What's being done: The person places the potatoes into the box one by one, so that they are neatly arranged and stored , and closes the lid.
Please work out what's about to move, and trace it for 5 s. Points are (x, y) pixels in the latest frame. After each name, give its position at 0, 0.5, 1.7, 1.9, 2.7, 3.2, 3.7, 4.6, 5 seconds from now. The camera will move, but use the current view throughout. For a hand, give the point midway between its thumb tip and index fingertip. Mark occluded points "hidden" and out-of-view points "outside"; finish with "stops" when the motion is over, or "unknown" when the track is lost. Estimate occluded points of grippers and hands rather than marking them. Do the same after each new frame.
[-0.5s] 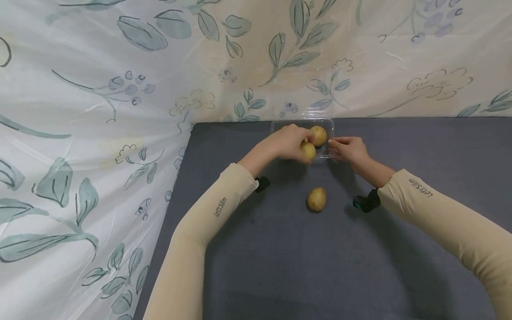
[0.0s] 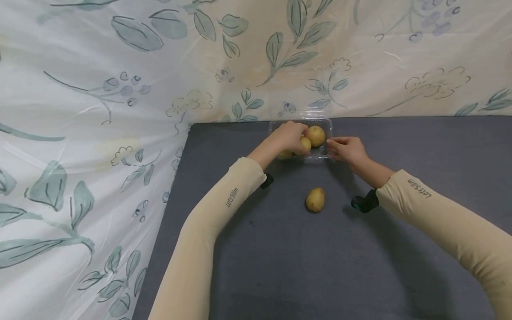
left hand: (310, 146) (308, 148) (312, 145) (308, 157) (303, 181) (326, 186) (321, 197) (326, 207) (327, 206)

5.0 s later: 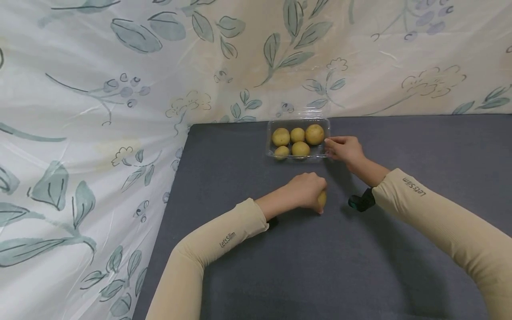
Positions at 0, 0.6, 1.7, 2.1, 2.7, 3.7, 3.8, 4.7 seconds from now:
oval brownish-yellow potato: (319, 198) (313, 171) (317, 137) (320, 140) (321, 144) (318, 149) stops
left hand: (326, 204) (321, 175) (325, 138) (328, 142) (328, 143) (317, 135) (310, 131) (261, 90)
right hand: (329, 138) (328, 139) (330, 137) (330, 137) (330, 138) (330, 138) (330, 138) (345, 80)

